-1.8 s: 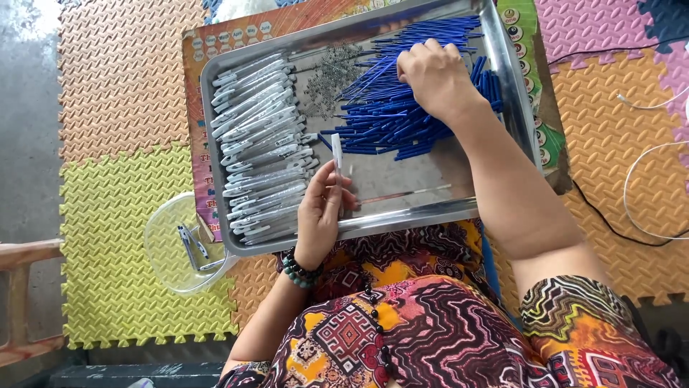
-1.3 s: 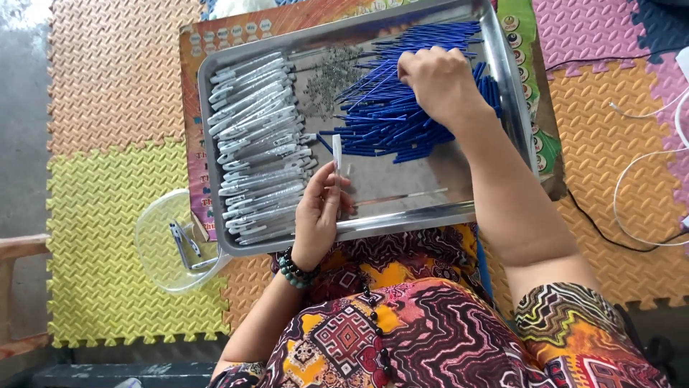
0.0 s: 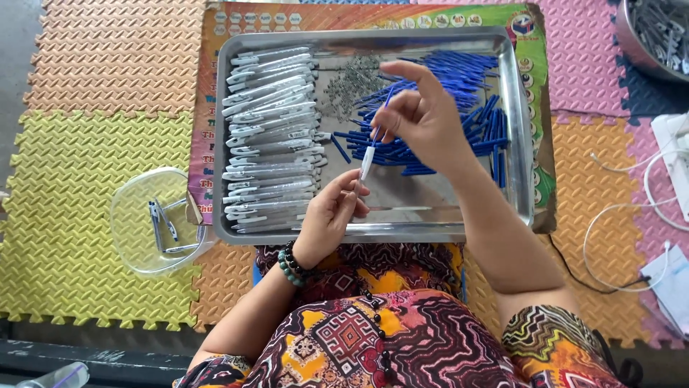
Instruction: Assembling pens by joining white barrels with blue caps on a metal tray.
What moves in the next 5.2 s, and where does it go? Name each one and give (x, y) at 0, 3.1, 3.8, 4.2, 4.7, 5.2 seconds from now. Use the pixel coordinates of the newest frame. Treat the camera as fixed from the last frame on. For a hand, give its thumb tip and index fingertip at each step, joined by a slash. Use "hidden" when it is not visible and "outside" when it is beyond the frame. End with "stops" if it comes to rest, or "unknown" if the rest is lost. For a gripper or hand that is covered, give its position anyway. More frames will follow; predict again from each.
white pen barrel: (361, 181) (173, 230) (357, 182) (365, 188) stops
blue pen cap: hidden hidden hidden (412, 151) (394, 150) (388, 139)
left hand: (355, 194)/(364, 173) (285, 178)/(281, 190) (356, 183)/(359, 168) (363, 189)/(366, 172) (364, 189)/(372, 172) (365, 189)/(372, 173)
right hand: (376, 115)/(382, 72) outside/(666, 137) (429, 146)/(428, 141) (419, 148)/(417, 146) (401, 136)/(391, 140) (385, 141)/(384, 107)

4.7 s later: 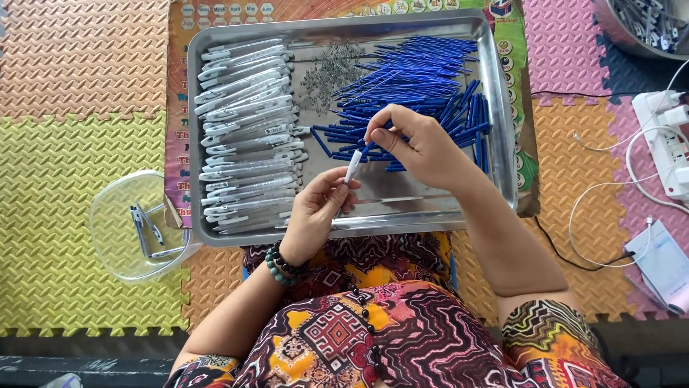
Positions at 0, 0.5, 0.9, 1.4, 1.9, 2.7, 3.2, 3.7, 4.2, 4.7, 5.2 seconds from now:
white pen barrel: (347, 184) (346, 184) (346, 184) (345, 183) (345, 183) (153, 159) hidden hidden hidden hidden hidden
white pen barrel: hidden hidden hidden hidden hidden hidden hidden hidden (328, 162) (331, 177) (341, 181)
small metal spring: hidden hidden hidden hidden hidden hidden hidden hidden (373, 122) (344, 150) (348, 155)
left hand: (344, 187)/(351, 169) (344, 187)/(351, 169) (344, 188)/(351, 171) (342, 187)/(349, 170) (342, 187)/(349, 170) (173, 169)/(163, 162) (107, 195)/(82, 182) (243, 156)/(250, 143) (322, 173)/(319, 160) (338, 173)/(330, 155) (350, 180)/(346, 160)
right hand: (376, 131)/(366, 136) (359, 137)/(357, 102) (363, 128)/(364, 121) (363, 130)/(354, 130) (356, 145)/(355, 148) (349, 119)/(348, 115) (333, 100)/(329, 113) (340, 117)/(330, 108) (372, 122)/(378, 113) (349, 145)/(351, 136) (350, 152)/(351, 142)

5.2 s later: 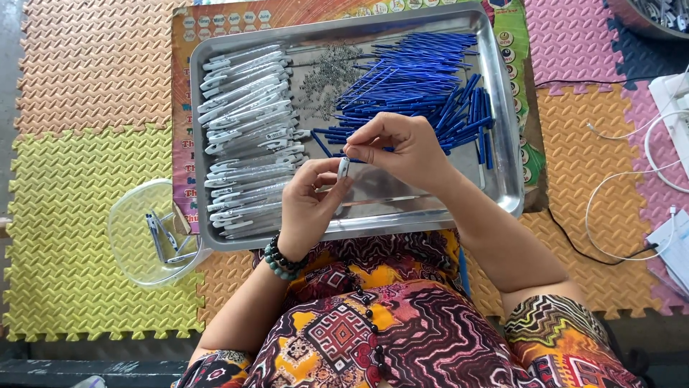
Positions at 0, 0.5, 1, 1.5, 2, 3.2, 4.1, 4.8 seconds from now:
left hand: (350, 179)/(345, 160) (342, 184)/(334, 157) (337, 181)/(326, 147) (348, 184)/(344, 153) (333, 177)/(325, 146) (343, 190)/(339, 159) (346, 191)/(346, 163) (350, 191)/(347, 162)
right hand: (347, 151)/(348, 141) (380, 112)/(380, 112) (378, 102)/(376, 102) (383, 101)/(378, 106) (373, 115)/(373, 111) (369, 138)/(367, 134) (362, 136)/(353, 115) (356, 135)/(355, 121)

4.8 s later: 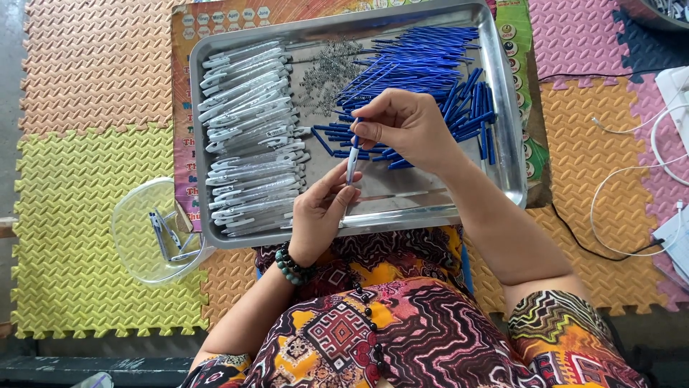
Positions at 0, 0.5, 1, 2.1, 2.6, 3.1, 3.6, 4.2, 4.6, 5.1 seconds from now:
white pen barrel: hidden hidden hidden hidden hidden (248, 149) (284, 175) (320, 172) (337, 173) (341, 173)
small metal spring: hidden hidden hidden hidden hidden hidden hidden (370, 100) (348, 146) hidden
left hand: (351, 187)/(348, 159) (348, 188)/(344, 159) (347, 187)/(344, 160) (115, 215)/(92, 206) (248, 186)/(255, 171) (245, 165)/(244, 149) (294, 173)/(268, 147) (321, 169)/(320, 143) (340, 175)/(339, 146) (345, 177)/(346, 148)
right hand: (356, 131)/(355, 117) (356, 133)/(349, 129) (353, 147)/(352, 146) (368, 97)/(366, 87) (361, 103)/(366, 101) (362, 113)/(362, 108) (363, 114)/(367, 111) (376, 100)/(375, 102) (351, 142)/(350, 141) (346, 156)/(347, 152)

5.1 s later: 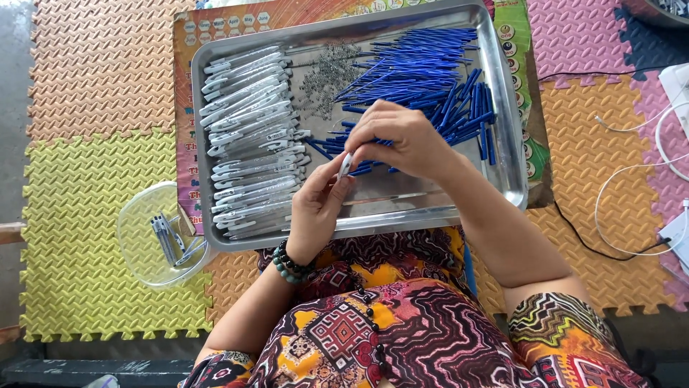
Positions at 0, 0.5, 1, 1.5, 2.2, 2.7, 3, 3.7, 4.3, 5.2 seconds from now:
thin blue ink refill: hidden hidden hidden hidden (379, 119) (347, 144) (350, 143) hidden hidden hidden
left hand: (345, 180)/(346, 151) (338, 187)/(331, 154) (335, 186)/(329, 154) (335, 181)/(330, 152) (346, 192)/(347, 161) (340, 186)/(340, 158) (343, 187)/(343, 160) (344, 188)/(342, 157) (340, 185)/(339, 154) (346, 190)/(347, 161)
right hand: (345, 158)/(347, 154) (389, 132)/(394, 131) (382, 126)/(390, 131) (384, 129)/(386, 127) (403, 76)/(405, 78) (367, 111)/(363, 109) (364, 131)/(373, 130) (343, 137)/(342, 131) (343, 133)/(332, 126) (356, 119)/(351, 112)

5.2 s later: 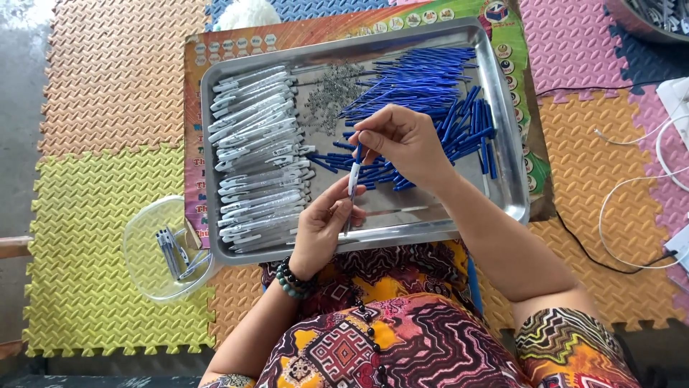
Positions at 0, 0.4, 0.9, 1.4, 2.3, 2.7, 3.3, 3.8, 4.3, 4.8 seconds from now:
white pen barrel: (351, 195) (347, 194) (342, 191) (345, 193) (116, 233) hidden hidden hidden hidden hidden
blue pen cap: (358, 151) (357, 150) (348, 155) (352, 157) (106, 202) hidden hidden hidden hidden hidden
white pen barrel: hidden hidden hidden hidden hidden hidden hidden (259, 180) (248, 183) (343, 196)
small metal spring: hidden hidden hidden hidden hidden hidden (371, 113) (374, 117) (378, 120) (353, 151)
left hand: (349, 203)/(350, 175) (344, 201)/(348, 175) (339, 198)/(342, 172) (342, 199)/(345, 173) (118, 236)/(106, 221) (139, 213)/(125, 199) (259, 186)/(261, 179) (238, 193)/(237, 183) (241, 188)/(211, 174) (341, 179)/(347, 162)
right hand: (359, 135)/(354, 128) (358, 140)/(348, 135) (350, 149)/(344, 148) (351, 155)/(351, 157) (366, 120)/(371, 120) (364, 116)/(369, 114) (377, 119)/(376, 116) (365, 144)/(360, 140) (382, 121)/(379, 118) (360, 144)/(358, 136)

